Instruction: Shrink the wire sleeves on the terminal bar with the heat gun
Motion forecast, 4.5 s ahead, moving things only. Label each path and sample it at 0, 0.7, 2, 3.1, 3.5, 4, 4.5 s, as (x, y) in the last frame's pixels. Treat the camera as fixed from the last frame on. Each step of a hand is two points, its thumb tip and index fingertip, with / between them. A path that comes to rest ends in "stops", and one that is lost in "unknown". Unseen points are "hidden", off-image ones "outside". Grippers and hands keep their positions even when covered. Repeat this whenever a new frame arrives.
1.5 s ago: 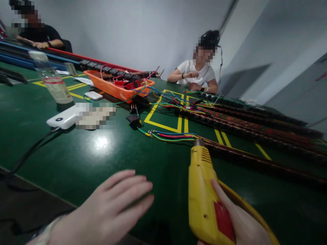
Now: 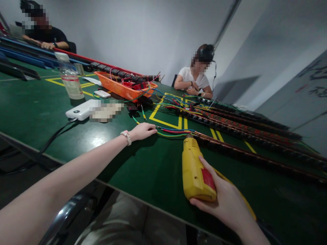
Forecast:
yellow heat gun: (197, 171) (163, 168) (184, 169) (182, 164) (168, 162) (155, 161) (150, 162)
left hand: (158, 130)/(152, 134) (158, 126)/(154, 130) (156, 128)/(154, 131) (157, 127)/(155, 129) (159, 125)/(153, 129) stops
right hand: (194, 194)/(203, 157) (158, 199)/(169, 151) (179, 192)/(193, 154) (173, 182)/(190, 150) (157, 182)/(179, 149) (142, 189)/(163, 146) (139, 193)/(157, 145)

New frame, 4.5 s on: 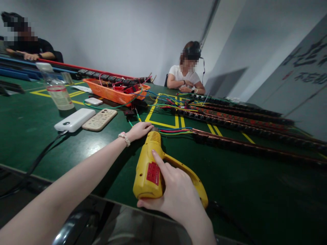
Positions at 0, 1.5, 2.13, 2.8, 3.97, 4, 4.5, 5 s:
yellow heat gun: (150, 169) (189, 164) (186, 166) (162, 173) (187, 171) (188, 170) (194, 165) (186, 169)
right hand: (141, 205)/(155, 150) (180, 185)/(196, 153) (181, 186)/(195, 151) (156, 202)/(170, 154) (186, 199)/(192, 155) (186, 197)/(194, 154) (188, 187)/(200, 152) (183, 192)/(192, 153)

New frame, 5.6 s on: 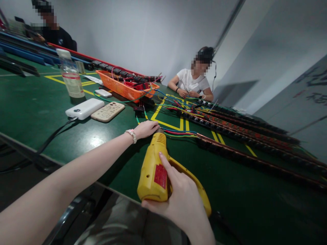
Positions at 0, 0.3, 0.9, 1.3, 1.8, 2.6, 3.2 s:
yellow heat gun: (155, 169) (153, 169) (178, 174) (193, 172) (196, 172) stops
right hand: (146, 202)/(164, 153) (144, 206)/(162, 153) (174, 207)/(186, 159) (187, 197)/(202, 160) (189, 193)/(205, 159) (191, 224)/(181, 169) unknown

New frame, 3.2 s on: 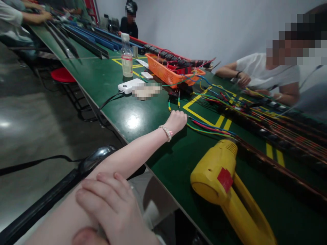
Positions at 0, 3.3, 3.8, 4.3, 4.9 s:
left hand: (184, 118)/(182, 119) (194, 116)/(187, 120) stops

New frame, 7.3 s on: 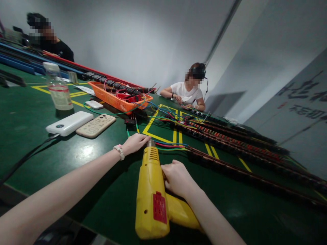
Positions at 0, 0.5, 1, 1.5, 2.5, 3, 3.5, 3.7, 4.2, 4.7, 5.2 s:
yellow heat gun: (152, 193) (152, 196) (152, 196) (153, 196) (192, 196) (190, 197) (172, 198) (162, 198) (149, 195) (156, 199) (177, 198)
right hand: (165, 178)/(163, 176) (165, 181)/(163, 178) (164, 181)/(162, 178) (163, 180)/(162, 179) (201, 185)/(197, 179) (199, 185)/(190, 162) (182, 183)/(173, 158) (174, 181)/(163, 155) (163, 180)/(151, 153) (170, 183)/(158, 157) (189, 184)/(178, 159)

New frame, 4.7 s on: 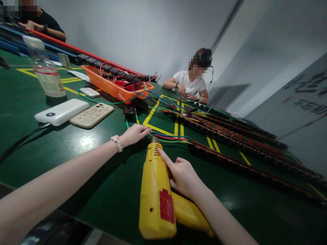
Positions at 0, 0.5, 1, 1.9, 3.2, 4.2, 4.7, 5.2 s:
yellow heat gun: (157, 193) (178, 192) (189, 189) (171, 194) (162, 194) (191, 193) (167, 195) (158, 188)
right hand: (171, 176)/(159, 149) (190, 177)/(181, 152) (203, 178)/(194, 153) (183, 178)/(173, 152) (176, 178)/(164, 151) (205, 180)/(196, 154) (182, 177)/(170, 152) (172, 176)/(162, 152)

